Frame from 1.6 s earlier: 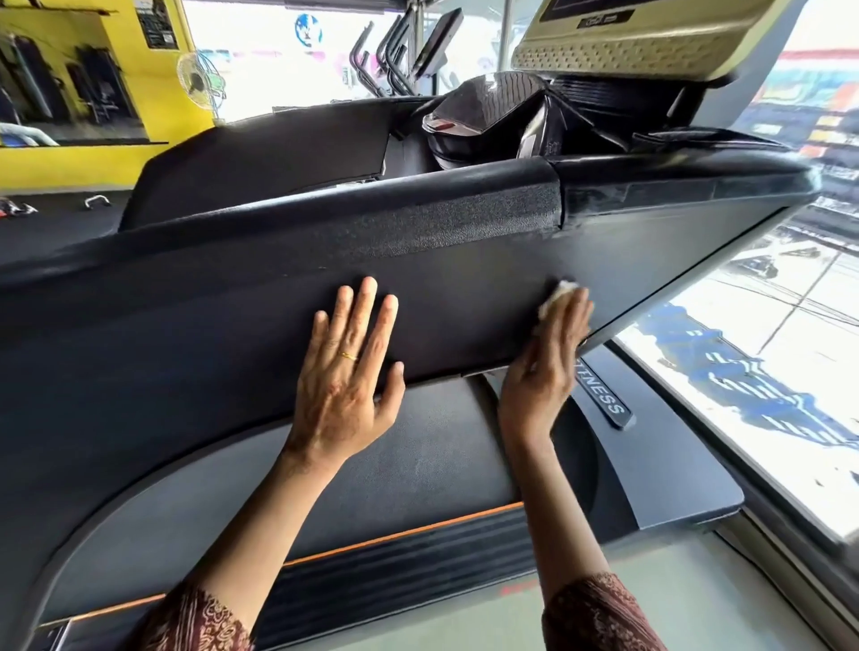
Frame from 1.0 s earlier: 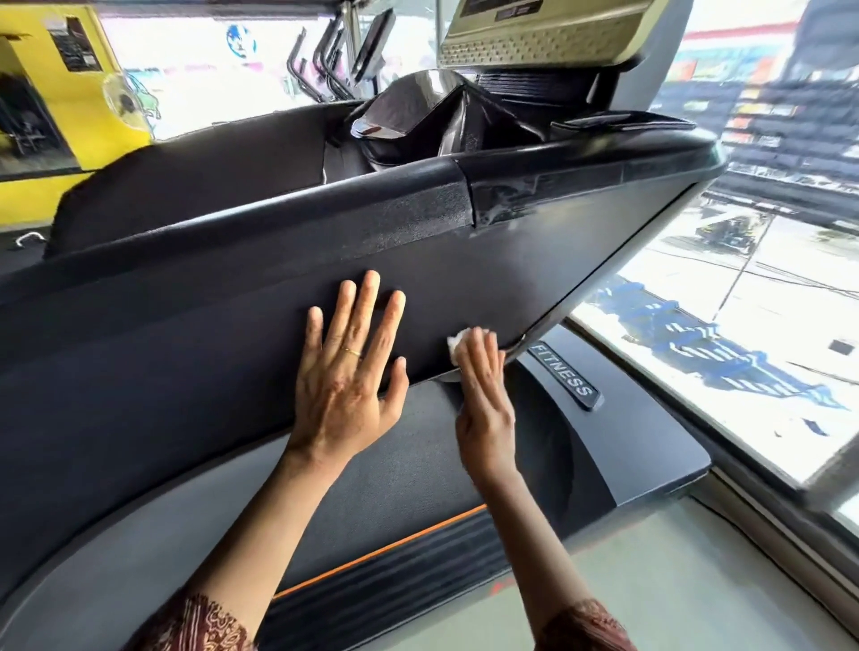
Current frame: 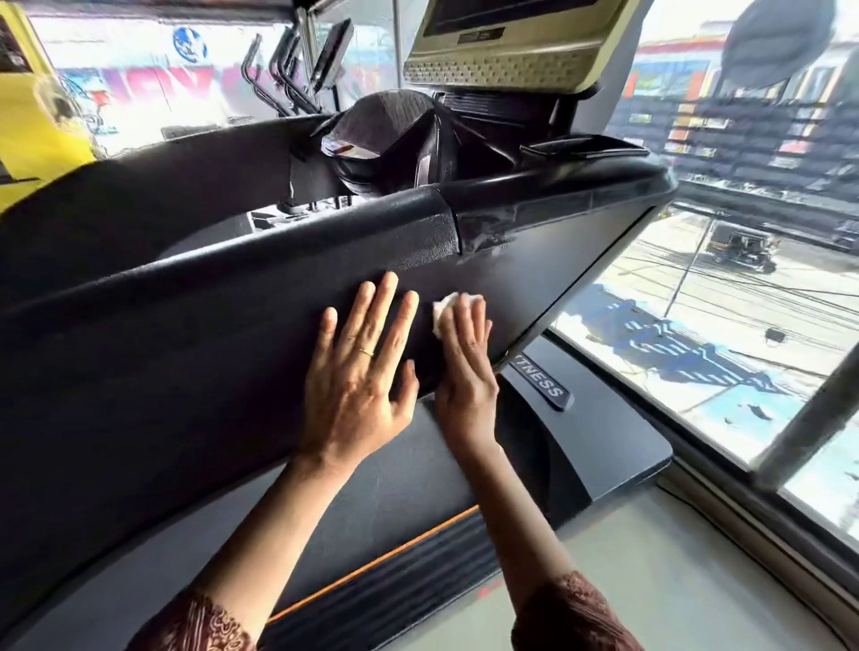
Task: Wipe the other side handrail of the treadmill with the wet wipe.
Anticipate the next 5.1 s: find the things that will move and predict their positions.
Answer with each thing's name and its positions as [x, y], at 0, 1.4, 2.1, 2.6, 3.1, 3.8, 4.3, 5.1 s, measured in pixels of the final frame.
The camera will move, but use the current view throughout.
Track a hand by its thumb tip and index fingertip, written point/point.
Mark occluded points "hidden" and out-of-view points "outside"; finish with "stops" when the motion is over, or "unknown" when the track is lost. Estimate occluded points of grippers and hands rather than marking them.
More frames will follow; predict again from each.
white wet wipe: [450, 310] [540, 223] [568, 257] [530, 296] [482, 330] [505, 323] [392, 336] [312, 330]
left hand: [400, 353]/[398, 284] [540, 274]/[511, 215] [536, 292]/[523, 237] [491, 343]/[482, 292] [453, 365]/[454, 312] [387, 400]/[379, 348] [295, 424]/[276, 372] [283, 414]/[243, 363]
right hand: [457, 354]/[456, 309] [551, 257]/[548, 218] [572, 295]/[563, 265] [545, 329]/[530, 298] [509, 353]/[486, 327] [519, 355]/[510, 311] [440, 360]/[418, 325] [363, 354]/[341, 320]

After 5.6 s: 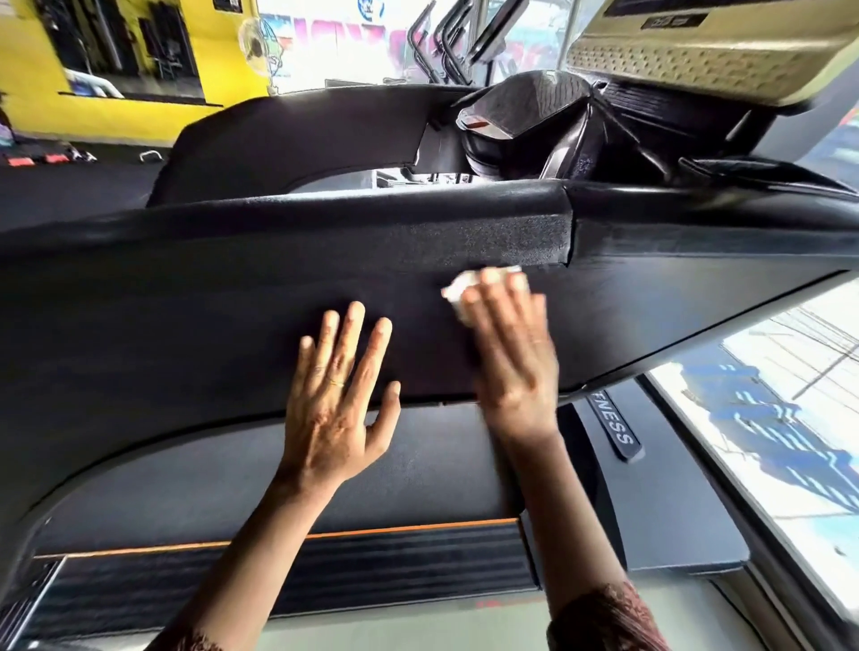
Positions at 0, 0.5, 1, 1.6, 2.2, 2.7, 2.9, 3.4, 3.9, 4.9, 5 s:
white wet wipe: [470, 286] [598, 336] [679, 302] [825, 286] [753, 267] [485, 313] [479, 284] [421, 331] [497, 348] [390, 397] [381, 397]
left hand: [392, 376]/[381, 313] [454, 378]/[449, 319] [509, 371]/[517, 310] [552, 361]/[555, 304] [511, 366]/[520, 304] [363, 375]/[347, 316] [302, 376]/[276, 317] [263, 399]/[233, 342] [296, 413]/[273, 355] [320, 432]/[273, 382] [293, 443]/[243, 397]
right hand: [498, 326]/[484, 283] [618, 371]/[624, 318] [690, 339]/[681, 295] [777, 372]/[825, 293] [720, 340]/[755, 282] [507, 347]/[500, 311] [447, 337]/[460, 291] [435, 374]/[426, 327] [508, 413]/[512, 351] [423, 440]/[398, 397] [404, 437]/[384, 399]

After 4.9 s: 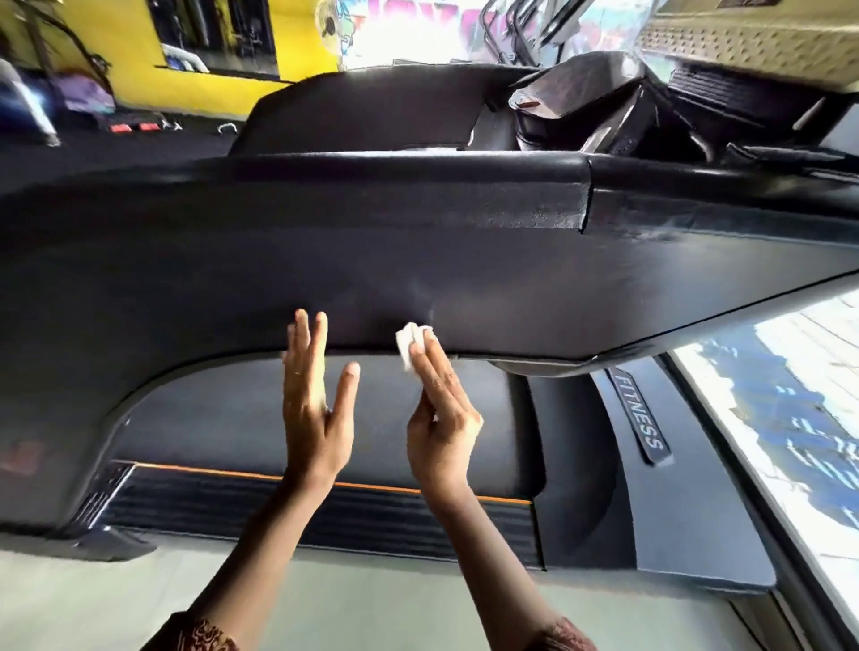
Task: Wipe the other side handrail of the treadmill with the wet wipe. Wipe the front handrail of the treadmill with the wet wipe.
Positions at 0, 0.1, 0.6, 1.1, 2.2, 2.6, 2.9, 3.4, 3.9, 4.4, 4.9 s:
white wet wipe: [412, 342] [405, 341] [230, 367] outside outside outside outside outside outside outside [59, 148]
left hand: [348, 360]/[315, 315] [325, 363]/[289, 322] [59, 422]/[20, 390] outside outside outside outside outside outside outside [62, 125]/[85, 128]
right hand: [437, 385]/[419, 343] [421, 380]/[406, 342] [231, 384]/[221, 347] outside outside outside outside outside outside outside [53, 157]/[59, 145]

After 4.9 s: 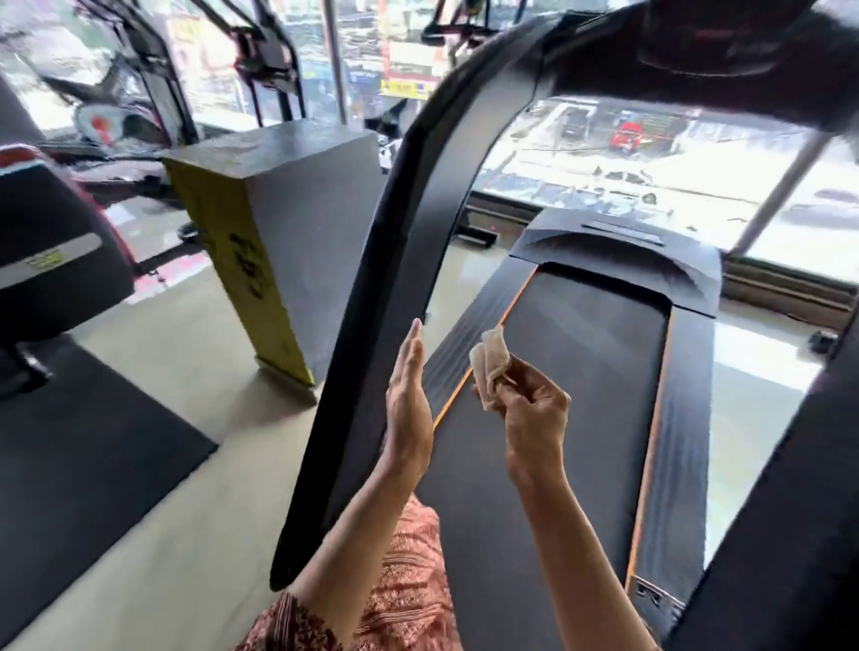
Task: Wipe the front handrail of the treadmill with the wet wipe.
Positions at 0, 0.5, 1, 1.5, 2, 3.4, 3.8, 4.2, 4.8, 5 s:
white wet wipe: [490, 362] [528, 157] [587, 21] [651, 5] [667, 14] [556, 50] [527, 55] [537, 58] [532, 60] [523, 62]
left hand: [418, 342]/[420, 319] [495, 95]/[495, 104] outside outside outside [562, 29]/[547, 42] [527, 75]/[518, 53] [520, 77]/[521, 51] stops
right hand: [495, 386]/[488, 359] [537, 181]/[531, 158] [586, 48]/[588, 6] [651, 26]/outside [669, 33]/[667, 7] [564, 55]/[554, 44] [535, 69]/[524, 56] [532, 75]/[529, 59] [531, 92]/[533, 59] [523, 86]/[525, 61]

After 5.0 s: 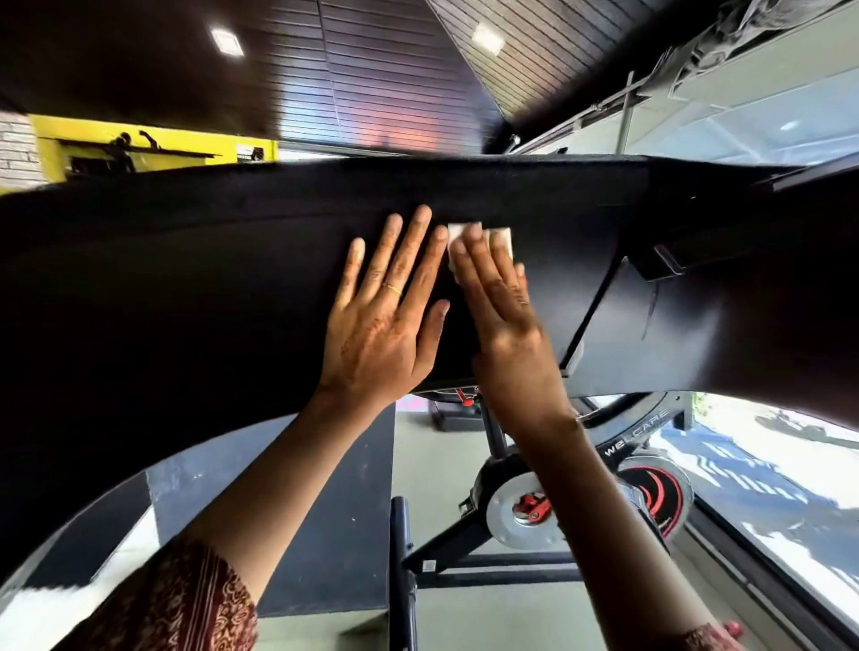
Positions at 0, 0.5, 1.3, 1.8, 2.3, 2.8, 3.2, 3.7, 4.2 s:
white wet wipe: [479, 243] [548, 214] [499, 171] [589, 238] [522, 324] [461, 339] [375, 360] [334, 326] [478, 241]
left hand: [439, 288]/[427, 220] [427, 294]/[405, 223] [434, 273]/[406, 194] [420, 306]/[402, 235] [406, 347]/[387, 278] [376, 371]/[361, 304] [299, 383]/[271, 316] [299, 333]/[261, 259] [298, 302]/[256, 227]
right hand: [495, 310]/[484, 240] [543, 306]/[536, 224] [547, 239]/[526, 163] [575, 326]/[575, 244] [532, 416]/[520, 338] [458, 420]/[445, 343] [392, 430]/[371, 356] [413, 365]/[373, 304] [487, 330]/[479, 243]

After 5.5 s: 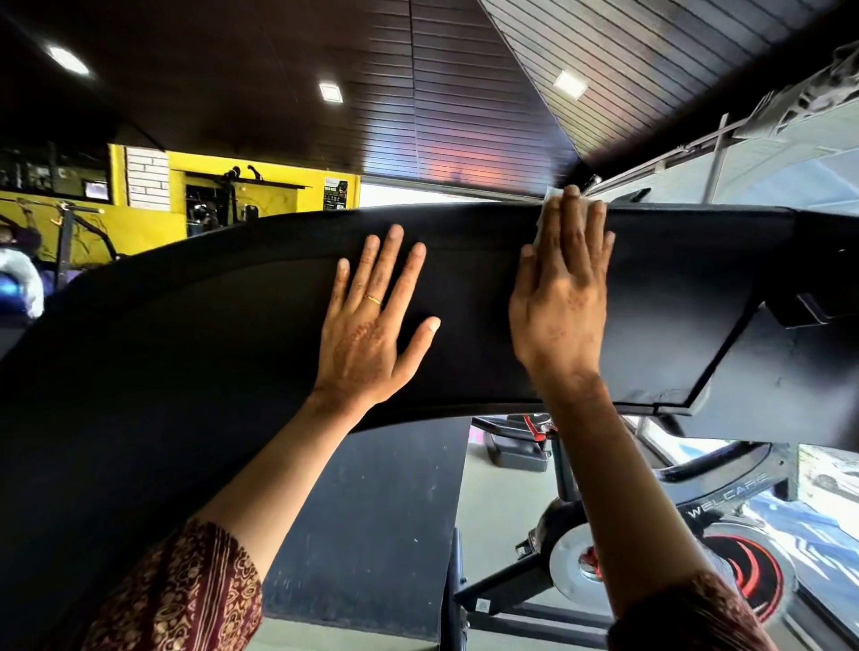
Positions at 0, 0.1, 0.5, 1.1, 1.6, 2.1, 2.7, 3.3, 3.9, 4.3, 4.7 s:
white wet wipe: [556, 209] [525, 209] [365, 219] [326, 247] [336, 317] [447, 361] [441, 390] [277, 322] [261, 362] [260, 375] [238, 340]
left hand: [431, 308]/[407, 239] [415, 298]/[388, 233] [316, 290]/[280, 230] [299, 326]/[259, 267] [325, 376]/[301, 318] [365, 395]/[346, 339] [336, 421]/[324, 367] [211, 421]/[166, 377] [217, 408]/[189, 359] stops
right hand: [540, 252]/[557, 202] [507, 240]/[527, 201] [376, 251]/[374, 208] [340, 306]/[323, 249] [380, 371]/[357, 318] [478, 415]/[453, 356] [445, 434]/[442, 394] [309, 371]/[282, 324] [272, 400]/[263, 364] [278, 424]/[262, 381] [219, 371]/[229, 339]

